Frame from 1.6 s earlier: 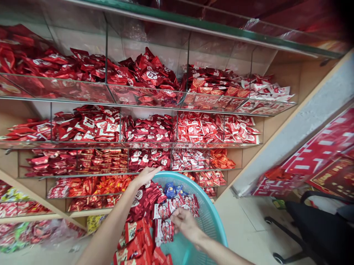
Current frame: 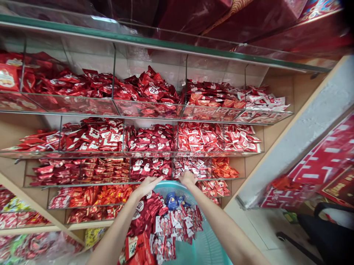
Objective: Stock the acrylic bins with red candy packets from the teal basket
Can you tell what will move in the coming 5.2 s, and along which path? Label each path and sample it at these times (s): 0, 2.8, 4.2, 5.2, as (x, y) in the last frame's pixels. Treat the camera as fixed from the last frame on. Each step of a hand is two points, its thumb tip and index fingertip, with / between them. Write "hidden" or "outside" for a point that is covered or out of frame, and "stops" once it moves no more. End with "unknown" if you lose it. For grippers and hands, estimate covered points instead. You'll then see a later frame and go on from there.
right hand: (179, 176)/(181, 177) (164, 238)/(171, 243) (176, 167)/(181, 167) unknown

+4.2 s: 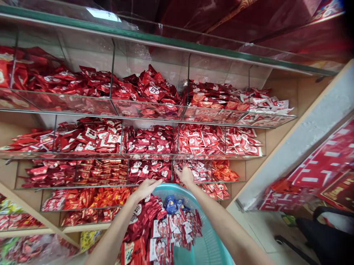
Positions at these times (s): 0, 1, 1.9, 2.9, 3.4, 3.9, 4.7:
teal plastic basket: hidden (171, 238) (169, 246) (172, 244) (172, 241) (173, 242) (167, 247)
red and white candy packet: hidden hidden hidden hidden hidden (186, 179) outside

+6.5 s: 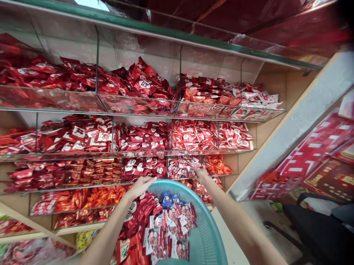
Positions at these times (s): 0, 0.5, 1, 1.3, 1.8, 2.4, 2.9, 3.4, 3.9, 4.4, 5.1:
teal plastic basket: (167, 236) (167, 236) (167, 236) (167, 236) (167, 240) (167, 242) (167, 243) (167, 241) (167, 239) stops
red and white candy packet: hidden hidden hidden (199, 172) (207, 174) (186, 247) stops

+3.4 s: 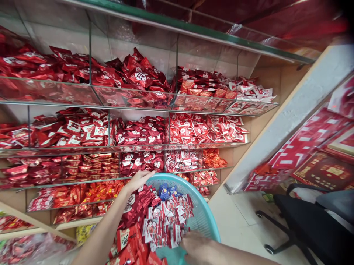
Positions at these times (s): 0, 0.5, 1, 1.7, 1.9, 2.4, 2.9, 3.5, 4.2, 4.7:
red and white candy packet: hidden hidden hidden hidden hidden (186, 165) (190, 161) (186, 232) (186, 228) (188, 230)

